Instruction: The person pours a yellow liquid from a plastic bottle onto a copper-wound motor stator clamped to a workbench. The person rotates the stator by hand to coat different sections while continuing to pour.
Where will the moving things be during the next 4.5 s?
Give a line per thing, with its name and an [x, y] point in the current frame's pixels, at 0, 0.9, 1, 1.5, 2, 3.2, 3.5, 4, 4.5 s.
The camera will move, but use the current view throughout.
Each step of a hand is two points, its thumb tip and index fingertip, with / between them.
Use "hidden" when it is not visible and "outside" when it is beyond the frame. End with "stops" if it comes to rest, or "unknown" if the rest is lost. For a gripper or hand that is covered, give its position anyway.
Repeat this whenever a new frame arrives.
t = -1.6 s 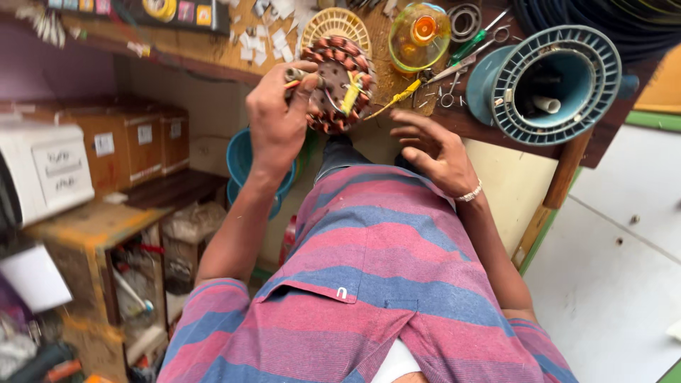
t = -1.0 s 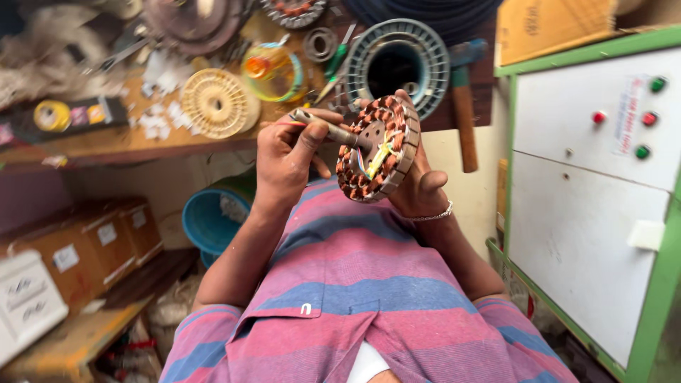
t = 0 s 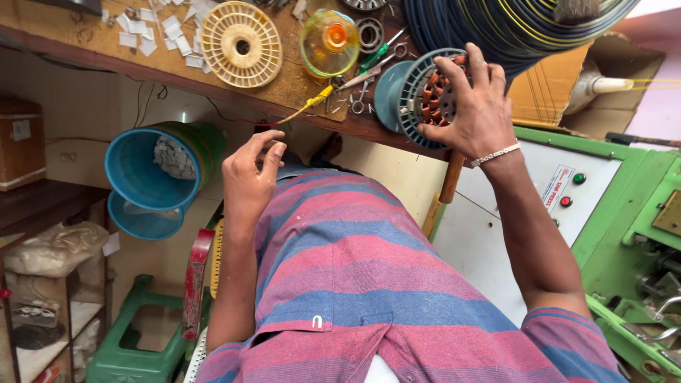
copper-wound motor stator: [451, 96] [445, 94] [445, 94] [445, 94] [445, 94] [431, 93] [445, 92] [443, 92] [433, 97]
plastic bottle of yellow liquid with blue label: [330, 45] [330, 45] [330, 45] [372, 47] [580, 186] [594, 115] [601, 116] [590, 116] [591, 116]
blue plastic spool: [424, 98] [424, 98] [424, 98] [424, 98] [424, 98] [431, 96] [443, 94] [440, 93] [430, 98]
left hand: [282, 144]/[279, 133] [236, 143]/[236, 130] [232, 147]/[233, 133] [274, 147]/[278, 130] [493, 200]/[527, 150] [449, 97]/[455, 44] [459, 120]/[432, 77] [448, 108]/[409, 76] [415, 113]/[411, 92]
right hand: [424, 135]/[438, 60] [307, 81]/[370, 15] [304, 70]/[368, 10] [330, 87]/[363, 43] [557, 236]/[594, 160] [600, 128]/[624, 114] [610, 129]/[631, 116] [589, 132]/[615, 116] [593, 132]/[617, 116]

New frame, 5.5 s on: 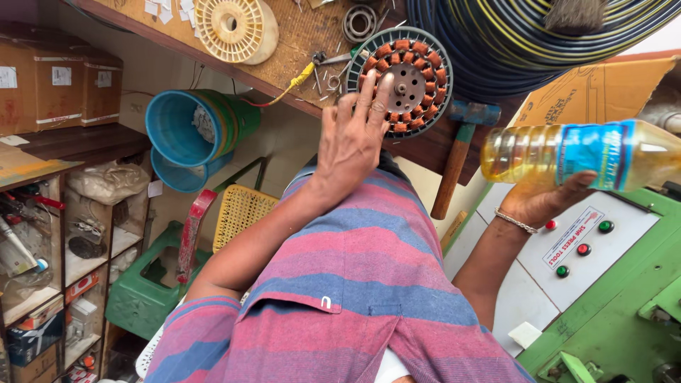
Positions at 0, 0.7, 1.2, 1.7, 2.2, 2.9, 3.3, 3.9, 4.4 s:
copper-wound motor stator: [402, 86] [379, 74] [379, 74] [375, 81] [371, 84] [370, 88] [375, 88] [375, 88] [369, 89]
plastic bottle of yellow liquid with blue label: [596, 155] [591, 146] [473, 171] [561, 216] [535, 196] [530, 190] [519, 191] stops
blue plastic spool: [399, 86] [376, 76] [376, 76] [372, 83] [369, 85] [366, 89] [371, 89] [370, 89] [365, 90]
left hand: [386, 119]/[386, 71] [354, 128]/[360, 102] [370, 189]/[392, 150] [350, 124]/[358, 118] [331, 120]/[337, 106] [330, 117]/[343, 114] [345, 122]/[354, 109] [356, 101]/[375, 84] [342, 101]/[363, 103]
right hand: [589, 182]/[613, 155] [590, 199]/[589, 116] [454, 215]/[483, 148] [540, 256]/[574, 195] [522, 234]/[542, 182] [514, 226]/[541, 176] [500, 228]/[537, 178] [493, 227]/[541, 186] [489, 224]/[547, 191]

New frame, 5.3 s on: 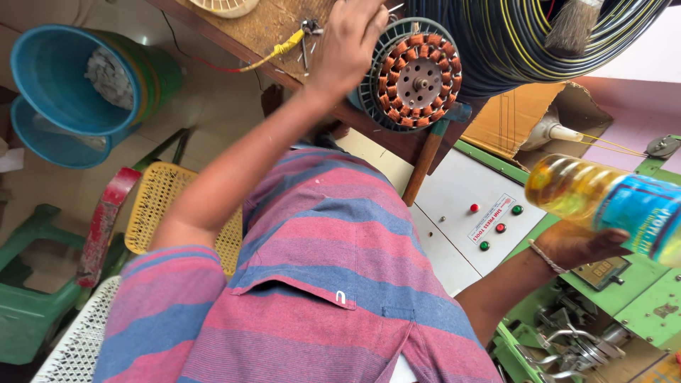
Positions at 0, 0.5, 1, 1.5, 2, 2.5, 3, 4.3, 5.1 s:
copper-wound motor stator: [418, 81] [465, 93] [488, 100] [495, 102] stops
plastic bottle of yellow liquid with blue label: [628, 211] [620, 190] [640, 166] [645, 174] [633, 195] outside [676, 82] [624, 67] [614, 75]
blue plastic spool: [402, 78] [454, 89] [474, 100] [456, 95] stops
left hand: [385, 20]/outside [453, 89]/[465, 31] [493, 80]/[494, 48] [437, 89]/[443, 82] [438, 84]/[437, 63] [330, 138]/[327, 130] [291, 129]/[294, 135] [302, 110]/[303, 120] [297, 108]/[298, 119]
right hand: [622, 241]/[656, 216] [606, 209]/[646, 184] [629, 184]/[659, 157] [639, 188]/[661, 161] [619, 203]/[664, 183] [649, 202]/outside [647, 110]/outside [606, 87]/[612, 46] [586, 108]/[612, 47]

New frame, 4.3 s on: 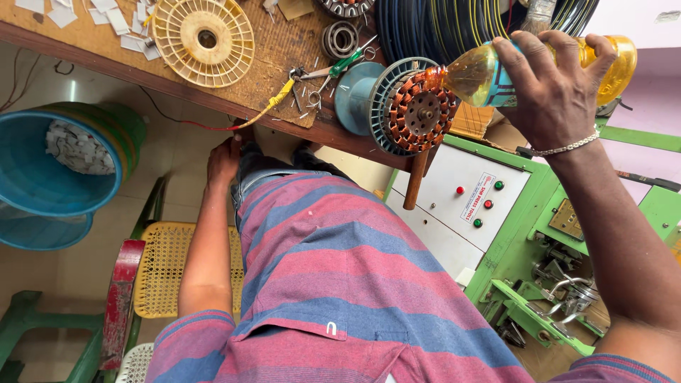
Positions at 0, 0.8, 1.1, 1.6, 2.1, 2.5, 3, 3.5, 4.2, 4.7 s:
plastic bottle of yellow liquid with blue label: [521, 72] [515, 80] [523, 79] [507, 82] [506, 85] [505, 95] [487, 111] [510, 103] [510, 82] [500, 87]
left hand: [236, 136]/[240, 144] [230, 134]/[234, 144] [230, 135]/[234, 146] [228, 139]/[233, 150] [228, 139]/[234, 150] [232, 137]/[235, 148] [231, 130]/[235, 136] [240, 142]/[246, 150] [211, 156]/[216, 159] [199, 143]/[213, 149]
right hand: [511, 90]/[508, 55] [497, 109]/[508, 56] [501, 107]/[518, 57] [482, 112]/[505, 58] [474, 120]/[503, 59] [486, 131]/[515, 58] [458, 146]/[514, 81] [487, 136]/[524, 66] [502, 118]/[520, 64] [495, 114]/[508, 72]

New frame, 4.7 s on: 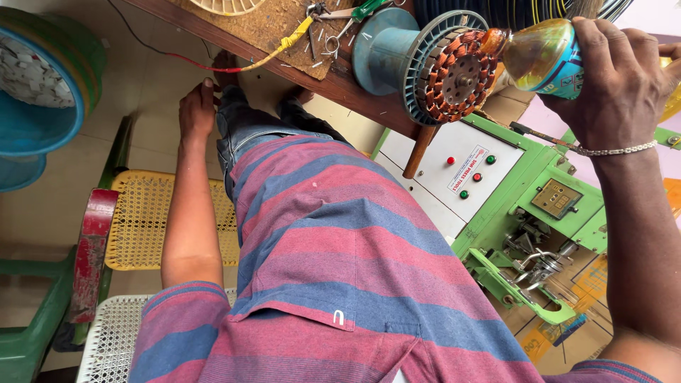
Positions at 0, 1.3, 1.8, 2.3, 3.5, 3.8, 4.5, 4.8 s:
plastic bottle of yellow liquid with blue label: [569, 62] [547, 100] [533, 120] [533, 122] [552, 76] [553, 58] [555, 60] [551, 69]
left hand: [205, 80]/[217, 89] [200, 79]/[211, 92] [201, 79]/[212, 92] [202, 77]/[213, 92] [191, 79]/[204, 93] stops
right hand: [554, 92]/[585, 47] [526, 130]/[570, 81] [508, 144]/[555, 102] [510, 147]/[554, 104] [522, 112]/[573, 52] [529, 99]/[576, 35] [535, 105]/[573, 42] [534, 112]/[575, 47]

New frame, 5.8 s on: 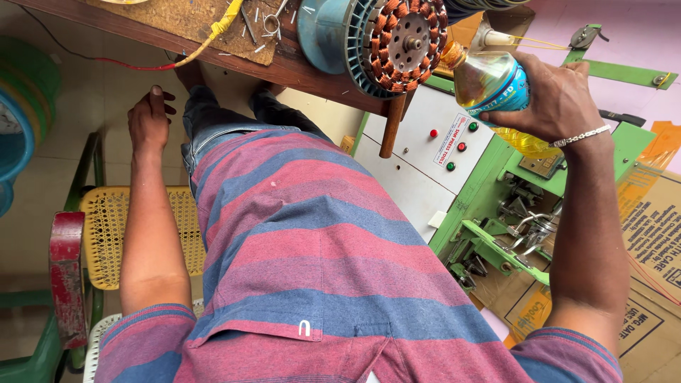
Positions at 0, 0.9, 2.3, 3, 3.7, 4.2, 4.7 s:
copper-wound motor stator: [408, 41] [408, 41] [408, 41] [408, 41] [408, 41] [428, 54] [443, 66]
plastic bottle of yellow liquid with blue label: [498, 90] [485, 113] [489, 110] [492, 108] [474, 124] [510, 139] [531, 126]
blue plastic spool: [358, 37] [358, 37] [358, 37] [358, 37] [358, 37] [402, 51] [419, 64]
left hand: [154, 85]/[171, 100] [161, 83]/[176, 99] [159, 85]/[175, 100] [151, 87]/[168, 101] outside outside [418, 16]/[407, 23]
right hand: [483, 123]/[511, 58] [467, 144]/[492, 81] [470, 142]/[501, 77] [475, 142]/[501, 71] [448, 152]/[501, 95] [497, 154]/[525, 136] [519, 140]/[550, 127]

